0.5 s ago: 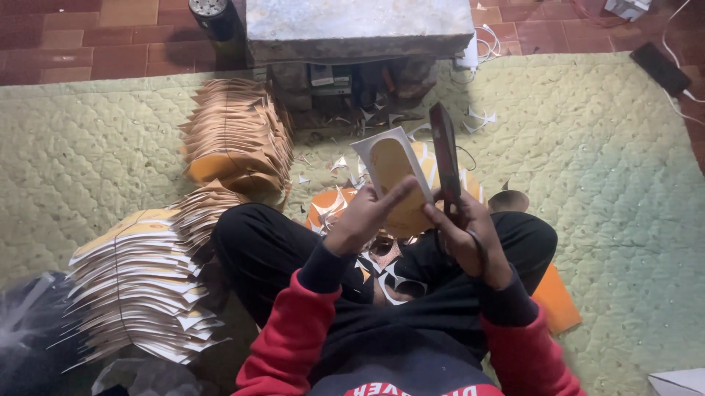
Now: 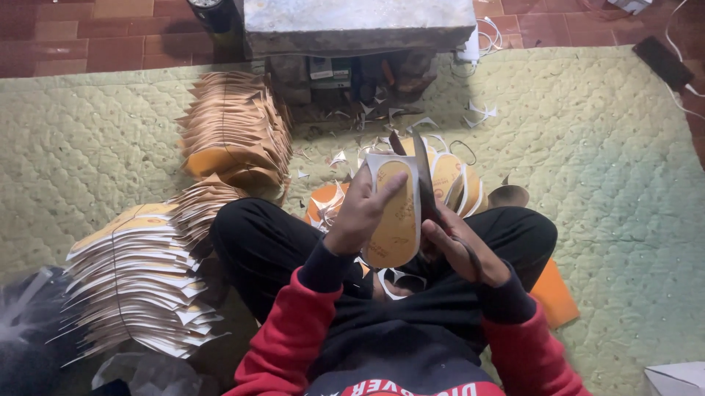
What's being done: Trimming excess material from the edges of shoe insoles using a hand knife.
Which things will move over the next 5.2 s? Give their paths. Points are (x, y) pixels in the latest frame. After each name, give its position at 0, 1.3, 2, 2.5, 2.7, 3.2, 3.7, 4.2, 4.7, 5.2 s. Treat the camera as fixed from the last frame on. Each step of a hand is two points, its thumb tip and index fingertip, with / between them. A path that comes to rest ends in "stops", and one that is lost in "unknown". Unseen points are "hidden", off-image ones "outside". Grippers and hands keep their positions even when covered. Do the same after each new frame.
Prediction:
large scissors with red markings: (427, 198) (413, 210) (418, 201) (450, 193) (466, 189) (463, 197) (445, 184) (427, 201) (426, 196) (440, 199)
yellow insole with white edging: (391, 212) (340, 147) (360, 157) (407, 189) (430, 190) (448, 181) stops
yellow insole with white edging: hidden hidden hidden hidden (388, 176) (390, 188) (401, 189) (386, 182) (388, 186) (393, 204)
left hand: (400, 165)/(397, 166) (390, 162)/(372, 148) (404, 171)/(396, 165) (422, 224)/(416, 211) (421, 212)/(412, 207) (381, 210)/(379, 210) (376, 163)/(393, 171) (395, 155)/(395, 153) (403, 163)/(397, 162) (413, 190)/(411, 188)
right hand: (418, 218)/(403, 219) (405, 232)/(392, 228) (417, 214)/(408, 235) (424, 209)/(427, 211) (438, 201)/(448, 203) (441, 202)/(452, 206) (419, 206)/(423, 204) (410, 227)/(401, 207) (428, 208)/(415, 234) (445, 209)/(428, 229)

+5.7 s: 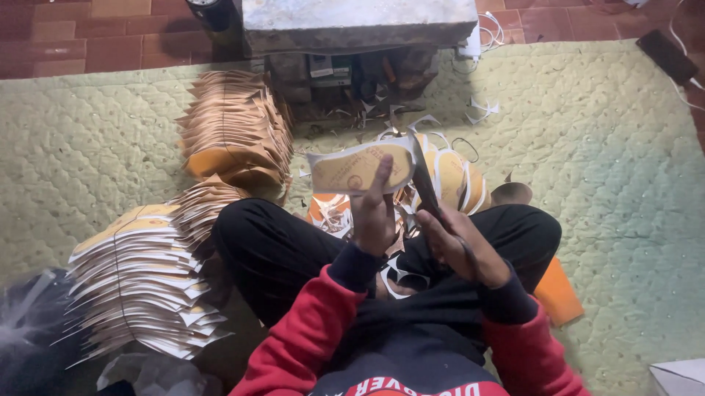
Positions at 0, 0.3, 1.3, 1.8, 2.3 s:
large scissors with red markings: (427, 198) (424, 188) (449, 174) (423, 199) (428, 193)
yellow insole with white edging: (361, 169) (366, 172) (398, 166) (393, 205) (393, 212)
left hand: (418, 167)/(408, 152) (391, 161)/(382, 155) (416, 168)/(421, 172) (382, 156)/(396, 159) (390, 164)/(399, 172)
right hand: (419, 213)/(427, 240) (424, 203)/(406, 217) (431, 203)/(429, 203) (404, 213)/(391, 184) (435, 209)/(413, 223)

